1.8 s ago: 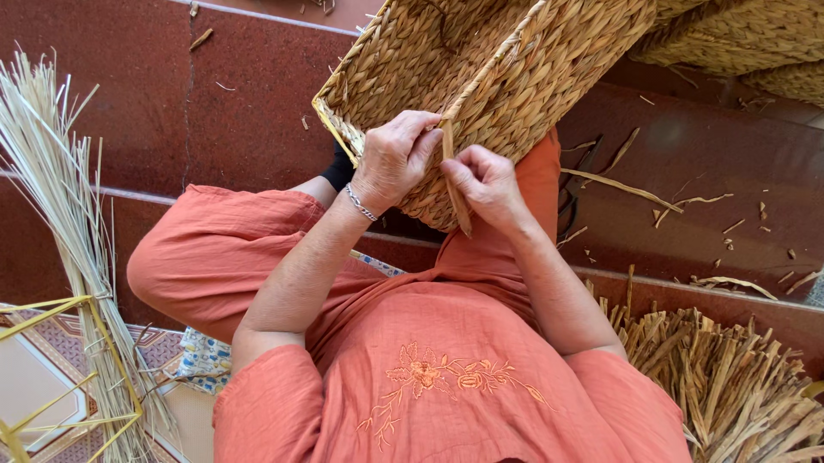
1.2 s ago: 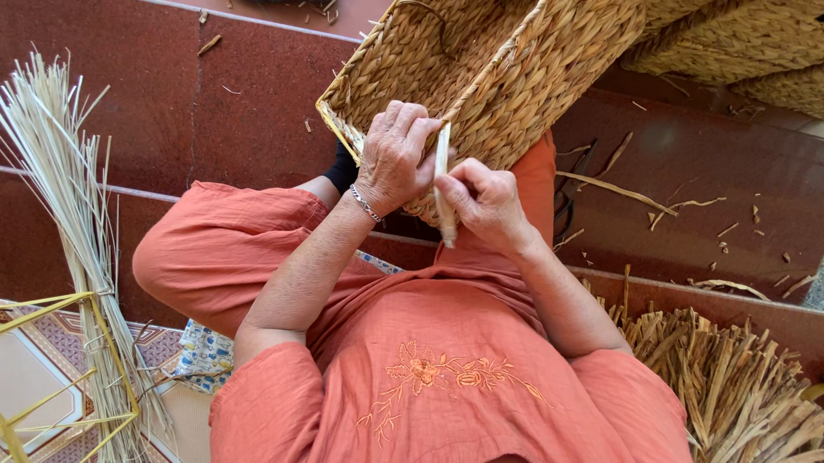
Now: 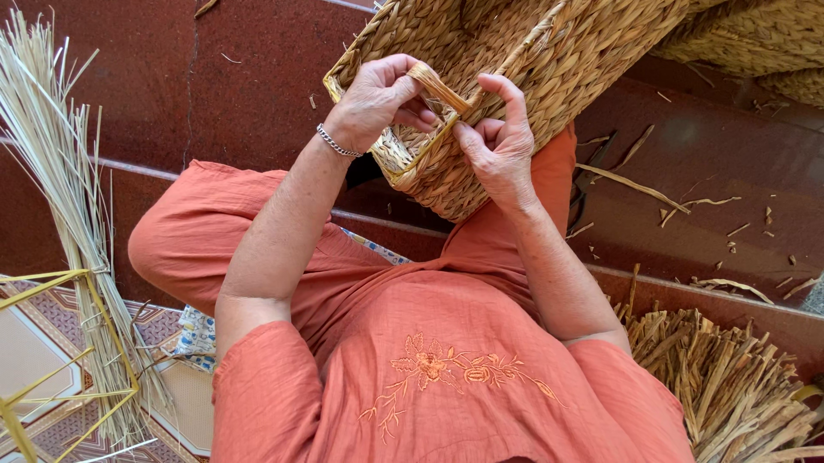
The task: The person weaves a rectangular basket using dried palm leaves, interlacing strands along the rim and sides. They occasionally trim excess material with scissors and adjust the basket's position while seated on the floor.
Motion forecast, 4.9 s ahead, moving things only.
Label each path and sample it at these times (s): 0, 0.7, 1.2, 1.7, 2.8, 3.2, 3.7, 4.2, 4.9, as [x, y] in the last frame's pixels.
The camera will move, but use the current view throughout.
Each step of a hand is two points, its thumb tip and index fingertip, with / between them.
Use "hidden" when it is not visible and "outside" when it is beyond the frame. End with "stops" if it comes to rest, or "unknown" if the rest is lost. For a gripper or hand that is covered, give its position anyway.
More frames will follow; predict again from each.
rectangular woven basket: [500, 71] [500, 63] [506, 51] [509, 30] outside outside outside outside outside
short dried leaf strand: [431, 84] [435, 90] [438, 80] [466, 139] [447, 111] [384, 10] [381, 13] [386, 15] [395, 9]
left hand: [423, 77]/[431, 80] [457, 106]/[450, 92] [455, 98]/[459, 87] [450, 96]/[449, 75] [441, 90]/[433, 76] [392, 5]/outside [354, 9]/outside [389, 27]/[390, 11] [392, 20]/[400, 26]
right hand: [461, 127]/[486, 80] [459, 119]/[482, 99] [456, 119]/[467, 108] [481, 173]/[489, 174] [447, 137]/[455, 157] [453, 67]/[458, 45] [436, 65]/[411, 15] [431, 84]/[404, 39] [408, 54]/[418, 50]

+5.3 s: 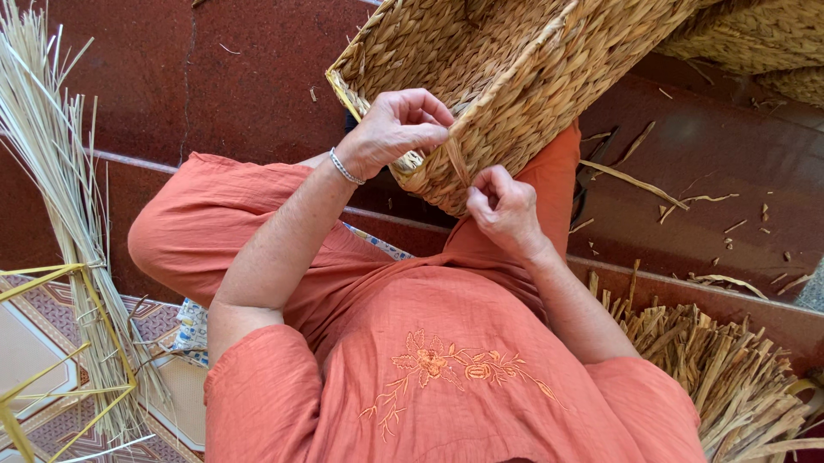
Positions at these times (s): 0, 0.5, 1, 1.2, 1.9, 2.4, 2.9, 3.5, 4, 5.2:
rectangular woven basket: [502, 67] [512, 76] [505, 70] [509, 60] [494, 40] [484, 48] [481, 47] [477, 46] [470, 44] [470, 33]
short dried leaf strand: [458, 162] [461, 157] [454, 166] [437, 160] [420, 103] [418, 105] [418, 109] [421, 102] [429, 146] [409, 132]
left hand: [447, 129]/[450, 119] [446, 152]/[447, 136] [436, 153]/[432, 141] [438, 157]/[424, 144] [407, 112]/[417, 94] [414, 114]/[415, 100] [417, 121]/[419, 110] [408, 110]/[425, 86] [406, 129]/[407, 103] [404, 122]/[397, 105]
right hand: [471, 187]/[477, 187] [458, 169]/[468, 188] [451, 183]/[462, 197] [423, 183]/[440, 188] [450, 147]/[430, 122] [448, 154]/[426, 131] [417, 142]/[432, 129] [429, 123]/[432, 127] [443, 164]/[441, 160] [406, 131]/[413, 143]

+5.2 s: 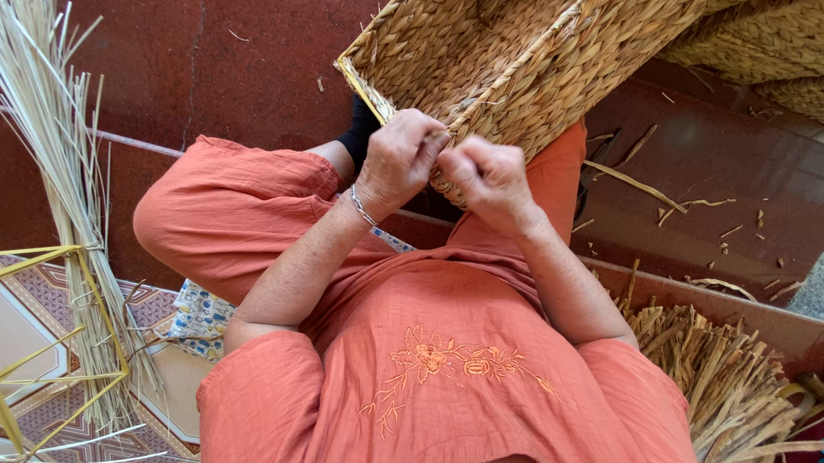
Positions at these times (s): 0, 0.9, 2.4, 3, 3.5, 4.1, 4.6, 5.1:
rectangular woven basket: [510, 64] [497, 58] [491, 55] [538, 51] [556, 68] [538, 59] [544, 84] [582, 74]
short dried leaf strand: [451, 145] [437, 123] [433, 139] hidden hidden hidden hidden hidden
left hand: [446, 137]/[441, 122] [425, 117]/[433, 114] [421, 136]/[424, 120] [468, 130]/[458, 133] [481, 137]/[469, 141] [467, 161]/[460, 171] [493, 154]/[489, 163] [504, 140]/[505, 137]
right hand: [449, 145]/[453, 155] [441, 157]/[443, 129] [443, 146]/[445, 149] [460, 153]/[463, 162] [472, 184]/[480, 192] [567, 118]/[622, 90] [628, 106]/[640, 83] [666, 156]/[667, 138]

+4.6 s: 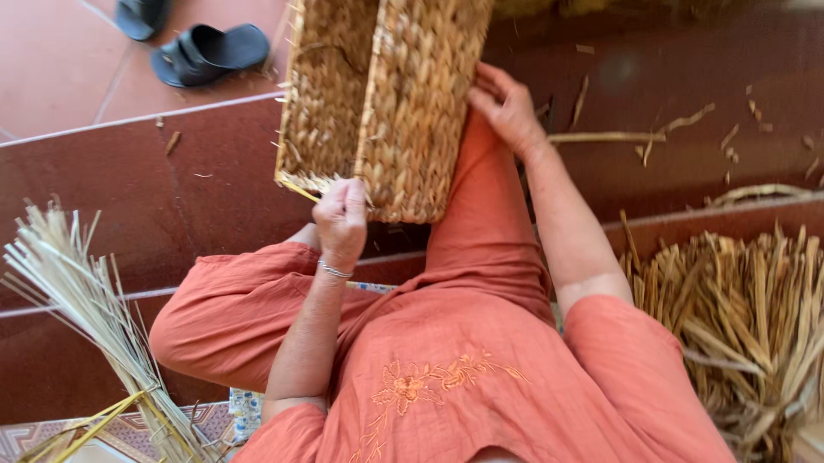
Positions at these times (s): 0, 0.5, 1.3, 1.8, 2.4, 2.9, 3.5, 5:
rectangular woven basket: [380, 103] [416, 77] [410, 129] [363, 123] [348, 111] stops
long dried leaf strand: [605, 136] [601, 127] [451, 170] [369, 132] [368, 154] [410, 182] [405, 177] [524, 132]
left hand: [356, 184]/[362, 192] [375, 165]/[378, 160] [441, 180]/[440, 169] [359, 216]/[352, 189] [279, 193]/[285, 186] [236, 200]/[240, 193] [361, 228]/[366, 216] [446, 275]/[451, 274]
right hand: [465, 85]/[472, 58] [559, 102]/[550, 87] [461, 197]/[462, 184] [402, 207]/[399, 208] [379, 226]/[375, 223] [393, 239]/[392, 235] [381, 248]/[379, 232] [536, 56]/[529, 54]

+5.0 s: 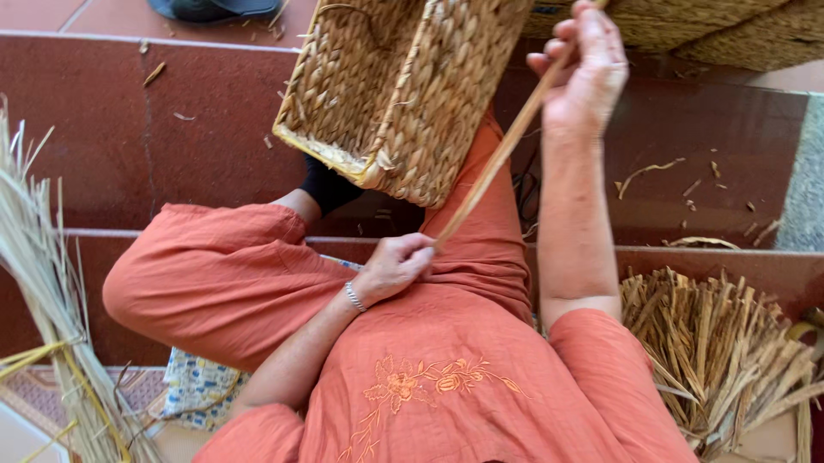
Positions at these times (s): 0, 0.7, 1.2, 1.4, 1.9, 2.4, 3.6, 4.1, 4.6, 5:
rectangular woven basket: [402, 90] [403, 86] [406, 87] [405, 87] [405, 79] [402, 74] stops
long dried leaf strand: [512, 135] [466, 125] [467, 142] [470, 141] [461, 137] [452, 131] [443, 125] [457, 182] [464, 230] [333, 174]
left hand: [432, 251]/[437, 252] [387, 145]/[377, 139] [366, 145]/[364, 136] [373, 146]/[368, 137] [375, 144]/[373, 124] [368, 129]/[375, 119] [366, 156]/[358, 146] [369, 143]/[361, 145] [371, 155]/[359, 138] [332, 135]/[343, 133]
right hand: [594, 13]/[584, 11] [433, 127]/[425, 119] [406, 146]/[406, 142] [401, 144]/[407, 145] [392, 137]/[406, 143] [381, 128]/[394, 134] [376, 133]/[393, 138] [409, 171]/[435, 168] [408, 196]/[420, 194] [377, 147]/[385, 138]

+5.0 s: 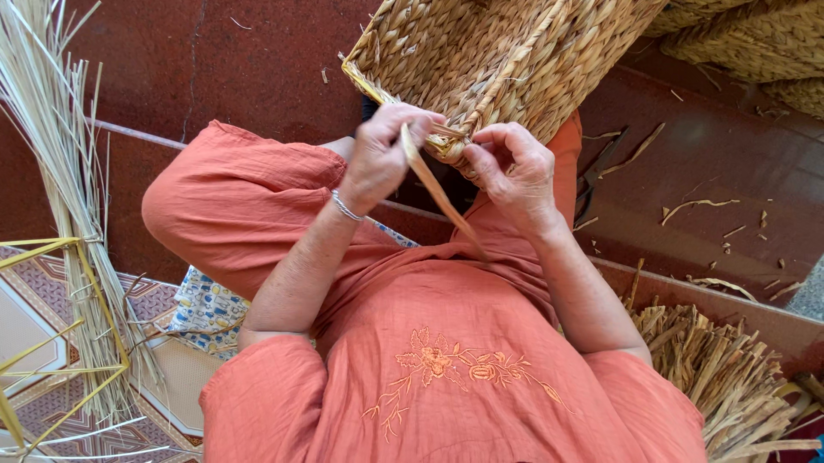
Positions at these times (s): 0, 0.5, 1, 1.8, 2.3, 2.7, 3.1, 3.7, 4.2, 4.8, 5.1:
rectangular woven basket: [497, 64] [497, 52] [499, 45] [500, 57] [501, 59] [501, 60] [501, 60] [502, 67] [502, 72] [500, 67] [499, 63]
long dried leaf strand: [418, 161] [339, 57] [343, 65] [404, 65] [398, 41] [439, 36] [417, 36] [421, 48] [417, 47] [434, 19] [436, 11]
left hand: [429, 124]/[437, 122] [306, 29]/outside [257, 17]/outside [444, 114]/[446, 111] [446, 130]/[449, 120] [455, 134]/[456, 131] [446, 137]/[453, 123] [449, 134]/[457, 122] [462, 133]/[467, 117] [461, 131]/[464, 110] [463, 131]/[465, 102]
right hand: [469, 146]/[478, 139] [468, 149]/[454, 136] [460, 158]/[460, 142] [460, 160]/[461, 147] [458, 161]/[465, 151] [456, 161]/[467, 150] [457, 163]/[469, 151] [466, 156]/[471, 146] [470, 161]/[469, 149] [480, 163]/[469, 148] [475, 145]/[482, 148]

